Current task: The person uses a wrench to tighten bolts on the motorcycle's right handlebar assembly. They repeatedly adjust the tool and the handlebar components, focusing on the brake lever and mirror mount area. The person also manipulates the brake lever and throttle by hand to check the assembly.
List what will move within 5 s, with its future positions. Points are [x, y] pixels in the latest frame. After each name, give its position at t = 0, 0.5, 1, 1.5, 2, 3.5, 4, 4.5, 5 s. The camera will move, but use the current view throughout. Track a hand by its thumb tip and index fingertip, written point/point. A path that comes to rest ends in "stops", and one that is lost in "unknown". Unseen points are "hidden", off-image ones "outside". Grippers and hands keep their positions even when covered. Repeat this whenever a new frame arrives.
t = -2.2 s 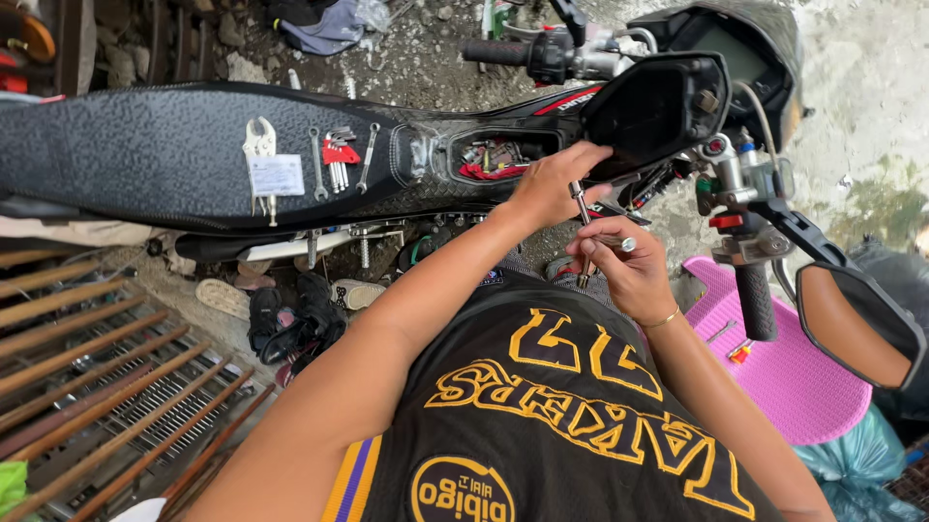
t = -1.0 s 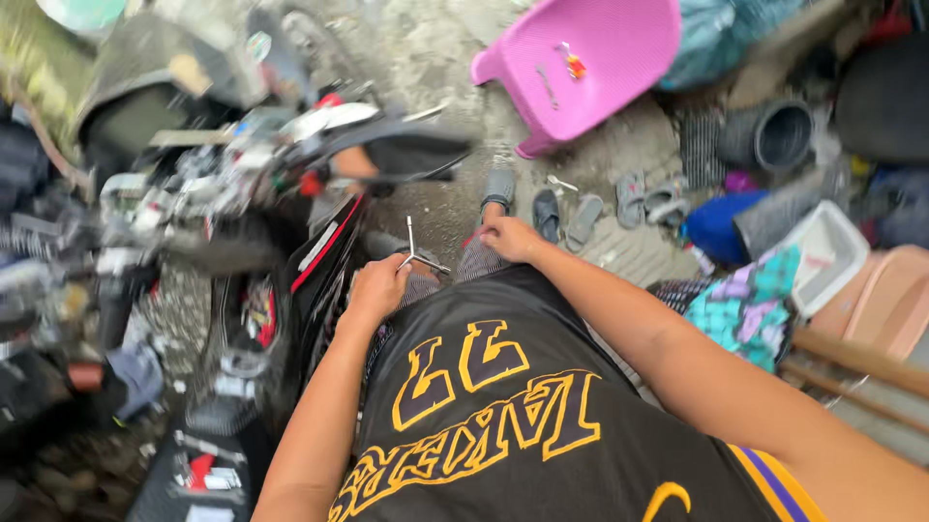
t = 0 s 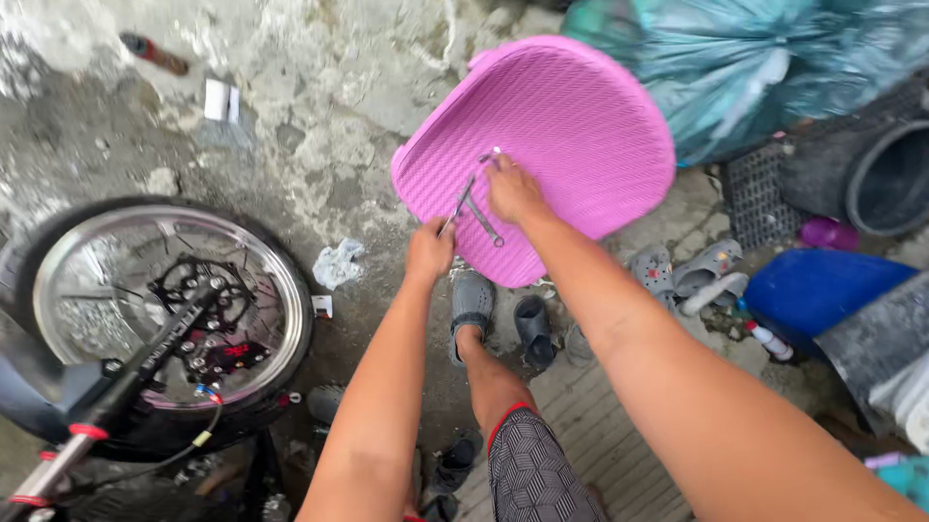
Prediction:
Y-shaped socket wrench: [463, 200] [434, 201] stops
long chrome socket tool: [462, 456] [418, 518] outside outside outside outside outside outside outside
left hand: [453, 223]/[451, 220] [441, 253]/[414, 215] outside outside outside outside outside outside outside
right hand: [494, 191]/[491, 168] [483, 180]/[489, 162] outside outside outside outside outside outside outside

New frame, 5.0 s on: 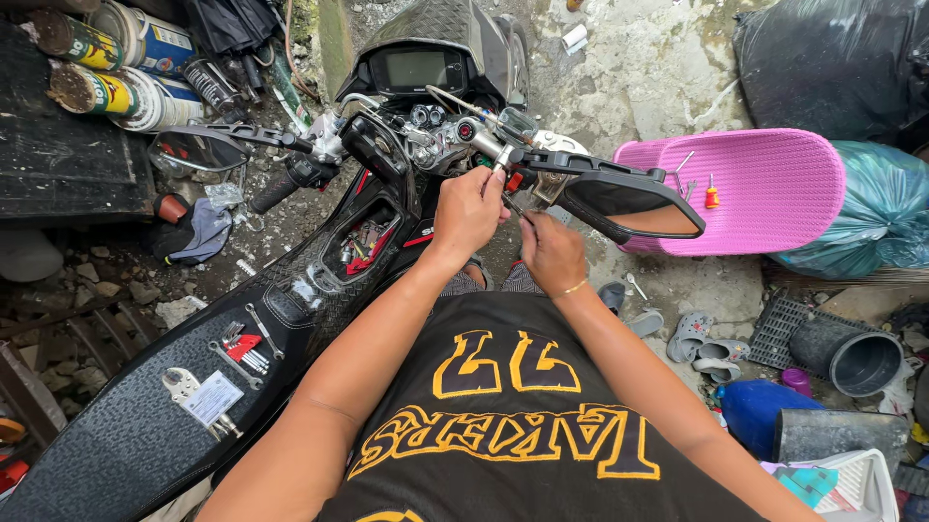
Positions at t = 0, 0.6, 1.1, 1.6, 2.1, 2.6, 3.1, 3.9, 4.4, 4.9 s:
long chrome socket tool: [514, 207] [504, 208] [501, 223] [477, 193] hidden hidden hidden hidden hidden hidden
left hand: [504, 169]/[503, 193] [502, 180]/[489, 190] [472, 178]/[488, 196] [475, 196]/[487, 178] [554, 213]/[486, 160] [566, 180]/[498, 156] [554, 173]/[507, 157] [554, 169]/[510, 151] [558, 167]/[505, 152] [555, 167]/[500, 152]
right hand: [522, 222]/[526, 215] [500, 214]/[500, 206] [513, 252]/[515, 237] [559, 236]/[590, 189] [650, 132]/[642, 130] [527, 100]/[503, 116] [520, 106]/[504, 120] [545, 119]/[540, 133] [534, 127]/[540, 154] [530, 127]/[535, 152]

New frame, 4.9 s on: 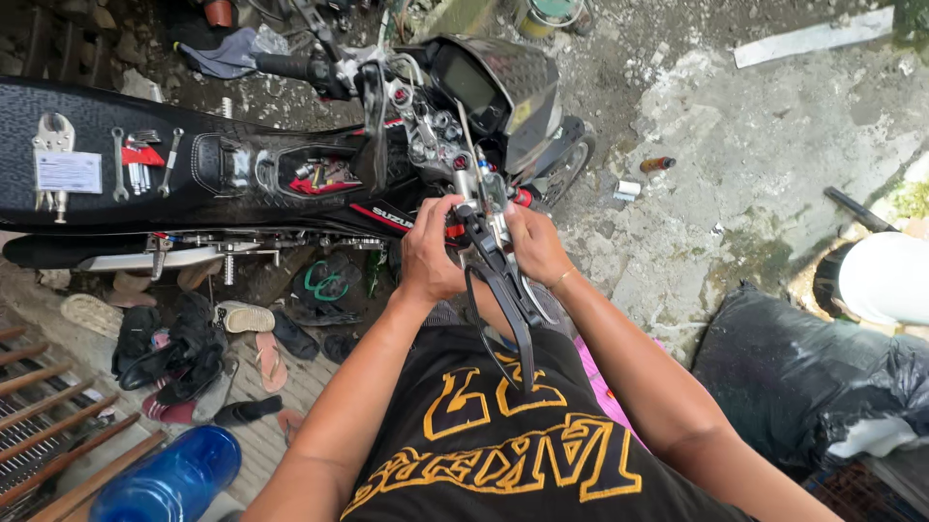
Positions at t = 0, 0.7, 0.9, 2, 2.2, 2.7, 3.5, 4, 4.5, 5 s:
long chrome socket tool: hidden hidden hidden hidden hidden [403, 215] [421, 259] [436, 241] stops
left hand: [490, 250]/[458, 198] [482, 260]/[459, 200] [485, 260]/[459, 198] [481, 260]/[458, 204] [483, 264]/[455, 204] [409, 218]/[420, 187] [445, 207]/[445, 234] [448, 210]/[445, 228] [454, 204]/[449, 215] [456, 203]/[448, 216]
right hand: [510, 207]/[500, 229] [513, 211]/[502, 225] [512, 211]/[499, 230] [510, 212]/[494, 229] [509, 211]/[509, 235] [601, 262]/[582, 256] [394, 275]/[411, 284] [416, 253]/[427, 267] [407, 257]/[420, 252] [412, 250]/[419, 272]

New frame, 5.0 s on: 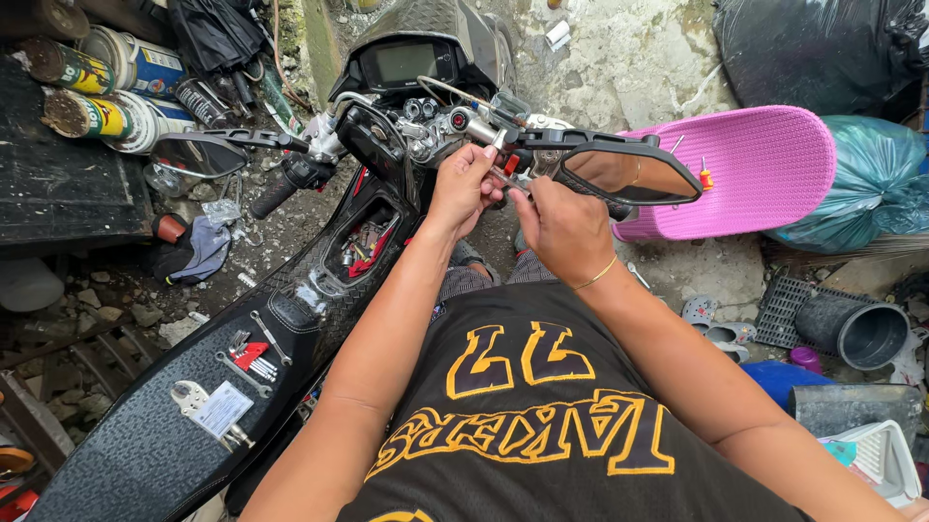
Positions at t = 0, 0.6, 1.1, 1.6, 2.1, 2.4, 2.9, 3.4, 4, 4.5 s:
long chrome socket tool: [508, 180] [515, 184] [514, 180] [519, 187] [526, 190] [526, 192] [530, 200] [534, 195] [539, 197] [520, 184]
left hand: [490, 146]/[493, 162] [489, 156]/[501, 172] [488, 154]/[500, 171] [490, 156]/[504, 174] [488, 151]/[502, 170] [489, 152]/[509, 163] [487, 150]/[504, 176] [491, 140]/[506, 167] [477, 132]/[505, 164] [485, 151]/[497, 169]
right hand: [513, 194]/[534, 202] [522, 199]/[542, 207] [527, 192]/[541, 202] [539, 197]/[542, 204] [724, 90]/[707, 129] [530, 103]/[529, 118] [523, 109]/[533, 127] [521, 106]/[532, 128] [489, 94]/[503, 130] [488, 94]/[508, 121]

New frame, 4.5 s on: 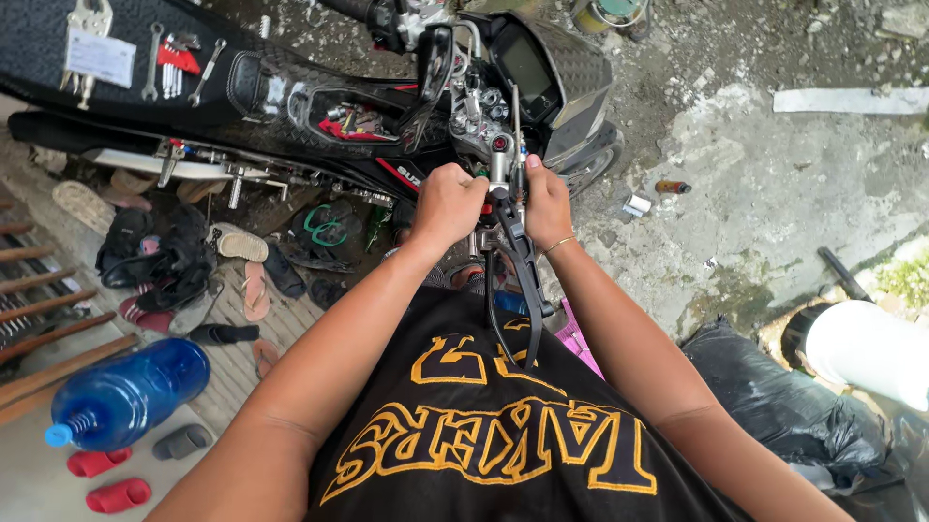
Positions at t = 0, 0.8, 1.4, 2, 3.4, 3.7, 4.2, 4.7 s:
long chrome socket tool: [471, 228] [476, 191] [480, 190] [482, 188] [465, 188] [472, 187] [468, 209] [475, 194]
left hand: [482, 182]/[474, 202] [475, 197]/[470, 214] [480, 189]/[473, 214] [477, 184]/[474, 209] [460, 191]/[472, 212] [468, 187]/[474, 219] [470, 188]/[476, 203] [477, 190]/[487, 199]

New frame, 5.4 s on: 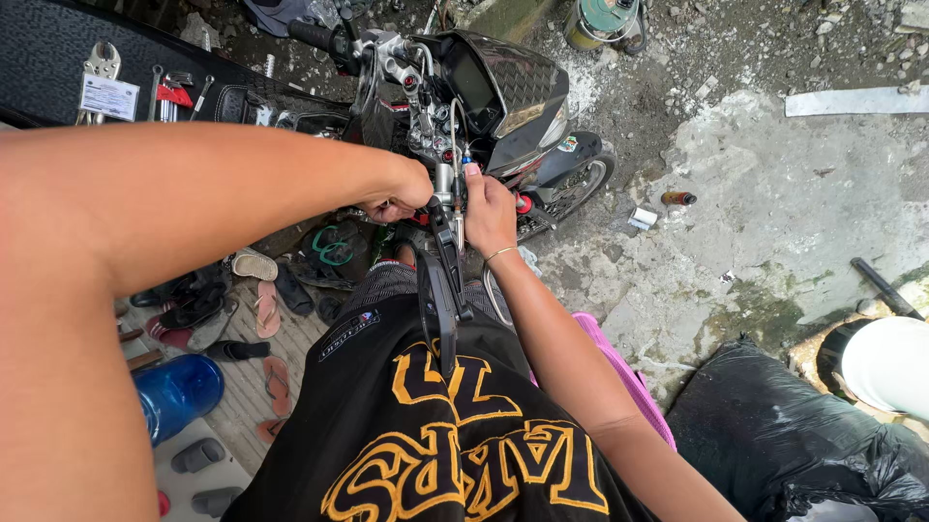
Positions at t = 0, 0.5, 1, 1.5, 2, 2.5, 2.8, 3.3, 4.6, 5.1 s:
long chrome socket tool: [404, 214] [394, 221] [393, 235] [394, 243] [396, 246] [399, 243] [408, 235] [397, 216] [408, 221] [539, 392]
motorcycle handlebar with mirrors: [443, 152] [449, 155] [450, 157] [450, 157] [450, 156] [451, 155] [453, 155] [463, 152] [445, 137] hidden
left hand: [409, 207]/[411, 210] [416, 208]/[413, 212] [413, 211]/[412, 224] [416, 203]/[411, 225] [416, 203]/[412, 225] [419, 199]/[421, 218] [423, 195]/[426, 217] [422, 189]/[424, 208] [417, 237]/[416, 233] [542, 398]/[539, 391]
right hand: [472, 166]/[474, 198] [473, 164]/[473, 198] [473, 167]/[470, 201] [473, 167]/[472, 202] [472, 167]/[472, 203] [473, 163]/[466, 200] [475, 163]/[470, 198] [482, 163]/[486, 191] [449, 370]/[446, 373] [519, 388]/[514, 387]

